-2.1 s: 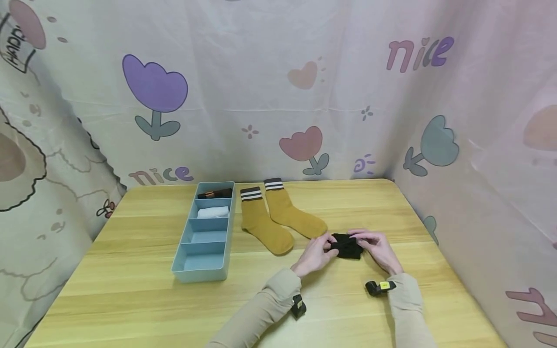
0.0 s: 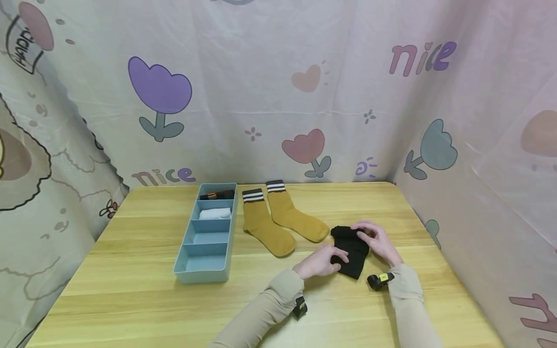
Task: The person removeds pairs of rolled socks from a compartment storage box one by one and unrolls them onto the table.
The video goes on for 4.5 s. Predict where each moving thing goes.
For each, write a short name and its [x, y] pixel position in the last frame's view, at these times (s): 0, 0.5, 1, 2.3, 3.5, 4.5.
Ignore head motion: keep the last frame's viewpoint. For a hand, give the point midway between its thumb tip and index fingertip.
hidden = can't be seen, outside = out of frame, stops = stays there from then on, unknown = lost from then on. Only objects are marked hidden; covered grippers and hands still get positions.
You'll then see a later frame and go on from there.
right hand: [351, 233] [347, 230] [346, 224] [342, 217] [341, 210] [349, 215]

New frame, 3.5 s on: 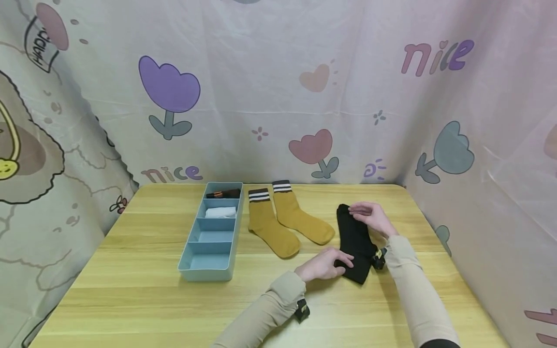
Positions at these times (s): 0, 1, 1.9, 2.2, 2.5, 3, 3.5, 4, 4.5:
black sock: [356, 244] [361, 247] [380, 240] [376, 233] [372, 229] [368, 225] [347, 219] [336, 217] [337, 216]
black sock: [356, 246] [361, 249] [380, 243] [376, 236] [371, 231] [367, 227] [344, 220] [333, 217] [340, 222]
left hand: [345, 271] [341, 274] [351, 256] [350, 238] [342, 225] [344, 227] [323, 209] [310, 209] [313, 211]
right hand: [348, 213] [355, 218] [399, 229] [402, 231] [400, 232] [396, 231] [373, 232] [359, 231] [363, 232]

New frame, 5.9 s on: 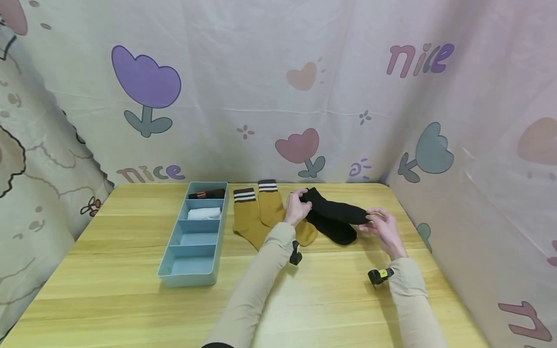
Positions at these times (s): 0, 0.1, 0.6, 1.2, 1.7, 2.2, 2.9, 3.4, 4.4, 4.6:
black sock: [335, 210] [335, 212] [334, 213] [348, 212] stops
left hand: [303, 198] [304, 200] [306, 204] [322, 203] [328, 214] [327, 209] [274, 215] [192, 225] [169, 230] [169, 230]
right hand: [363, 216] [361, 216] [359, 218] [375, 222] [359, 228] [354, 226] [336, 221] [295, 223] [195, 212] [189, 213]

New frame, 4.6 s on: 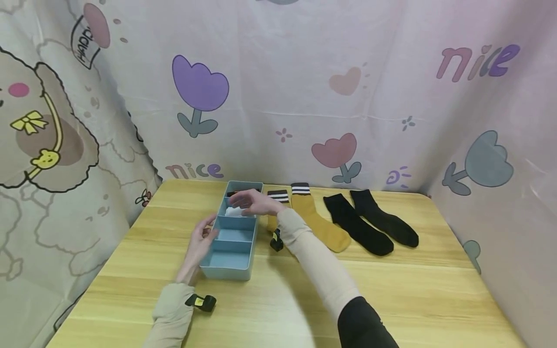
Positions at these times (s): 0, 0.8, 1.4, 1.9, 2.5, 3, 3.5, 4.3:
white ankle sock: [235, 212] [234, 212] [233, 212] [234, 209] [252, 227] [294, 288] [304, 305] [310, 304]
white ankle sock: [235, 212] [234, 212] [233, 212] [234, 209] [252, 227] [294, 288] [304, 305] [310, 304]
left hand: [209, 224] [209, 224] [209, 224] [208, 224] [209, 224] [209, 222] [275, 271] [290, 311]
right hand: [228, 209] [226, 214] [224, 216] [224, 209] [238, 218] [277, 280] [295, 297] [300, 296]

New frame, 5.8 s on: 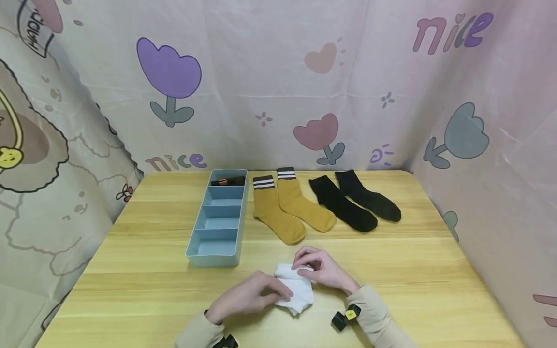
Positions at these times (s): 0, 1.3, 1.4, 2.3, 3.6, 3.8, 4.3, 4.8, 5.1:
white ankle sock: [294, 288] [290, 290] [290, 290] [291, 290] [287, 278] stops
left hand: [281, 303] [278, 309] [278, 309] [278, 308] [265, 279] [263, 271] [260, 261] [259, 258] [261, 255]
right hand: [290, 274] [285, 267] [285, 266] [287, 264] [302, 273] [302, 275] [304, 283] [303, 287] [305, 289]

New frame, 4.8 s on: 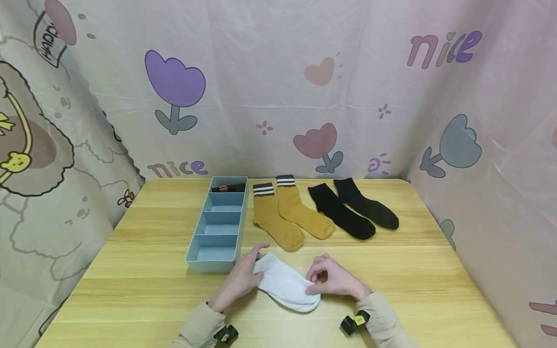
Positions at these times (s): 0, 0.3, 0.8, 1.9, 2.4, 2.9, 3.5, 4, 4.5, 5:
white ankle sock: [287, 281] [287, 282] [293, 275] [327, 274] [326, 274] [316, 273] stops
left hand: [259, 263] [261, 260] [267, 252] [299, 257] [298, 258] [267, 233] [209, 226] [192, 223] stops
right hand: [302, 292] [304, 294] [313, 292] [352, 288] [350, 286] [328, 256] [274, 216] [249, 200] [238, 195] [229, 189]

